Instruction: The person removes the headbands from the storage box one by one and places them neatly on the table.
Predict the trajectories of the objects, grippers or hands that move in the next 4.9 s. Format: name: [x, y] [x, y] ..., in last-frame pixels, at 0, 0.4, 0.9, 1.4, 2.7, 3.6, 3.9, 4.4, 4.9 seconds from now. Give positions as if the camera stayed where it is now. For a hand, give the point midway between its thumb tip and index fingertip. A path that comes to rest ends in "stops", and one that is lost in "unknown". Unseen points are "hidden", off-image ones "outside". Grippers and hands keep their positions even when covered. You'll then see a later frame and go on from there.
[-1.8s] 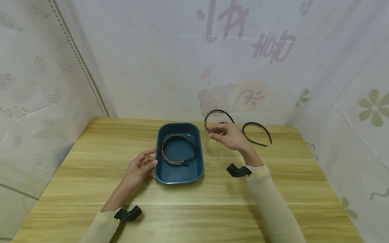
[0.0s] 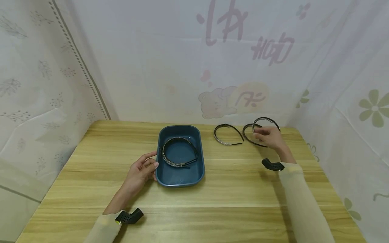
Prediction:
black toothed headband with rhinestones: [266, 128] [272, 129] [282, 132] [287, 135] stops
right hand: [250, 133] [257, 133] [266, 133] [271, 134] [273, 134] [268, 130] [263, 130] [256, 129] [248, 129]

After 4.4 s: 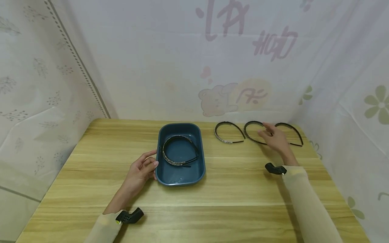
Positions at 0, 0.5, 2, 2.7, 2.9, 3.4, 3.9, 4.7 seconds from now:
right hand: [257, 127] [250, 126] [216, 131] [191, 135] [184, 136] [172, 139] [163, 147] [161, 152]

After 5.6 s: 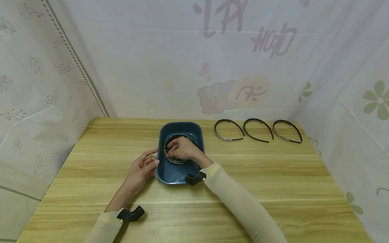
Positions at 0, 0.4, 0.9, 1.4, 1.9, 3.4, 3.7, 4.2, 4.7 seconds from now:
black toothed headband with gold beading: [181, 149] [180, 149] [180, 147] [179, 144] [180, 143] [218, 139] [225, 143] [232, 149] [233, 155]
right hand: [162, 152] [162, 153] [160, 151] [160, 149] [162, 149] [198, 143] [205, 146] [213, 152] [216, 160]

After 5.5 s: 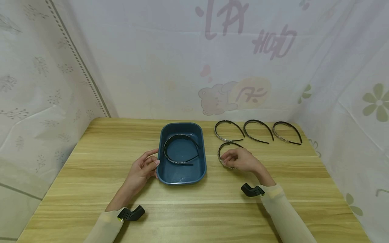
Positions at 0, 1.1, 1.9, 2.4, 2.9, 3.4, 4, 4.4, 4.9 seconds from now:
right hand: [219, 163] [211, 150] [196, 140] [188, 138] [177, 139] [168, 141] [162, 146] [160, 151] [161, 156]

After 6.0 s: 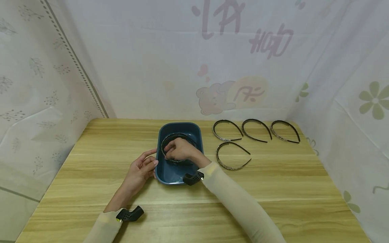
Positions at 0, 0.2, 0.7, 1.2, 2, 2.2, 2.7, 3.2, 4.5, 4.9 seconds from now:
black toothed headband with silver accents: [179, 147] [179, 146] [178, 145] [181, 143] [193, 139] [197, 139] [207, 138] [222, 137] [260, 145] [264, 148]
right hand: [159, 156] [160, 156] [159, 155] [160, 153] [173, 149] [176, 148] [187, 145] [202, 142] [241, 145] [247, 147]

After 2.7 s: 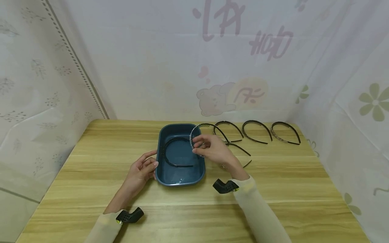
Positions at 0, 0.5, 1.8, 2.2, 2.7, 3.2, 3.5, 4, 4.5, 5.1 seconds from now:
black toothed headband with silver accents: [208, 140] [223, 138] [260, 147] [265, 149] [269, 152] [269, 155] stops
right hand: [187, 147] [202, 144] [242, 147] [247, 149] [250, 152] [251, 155] stops

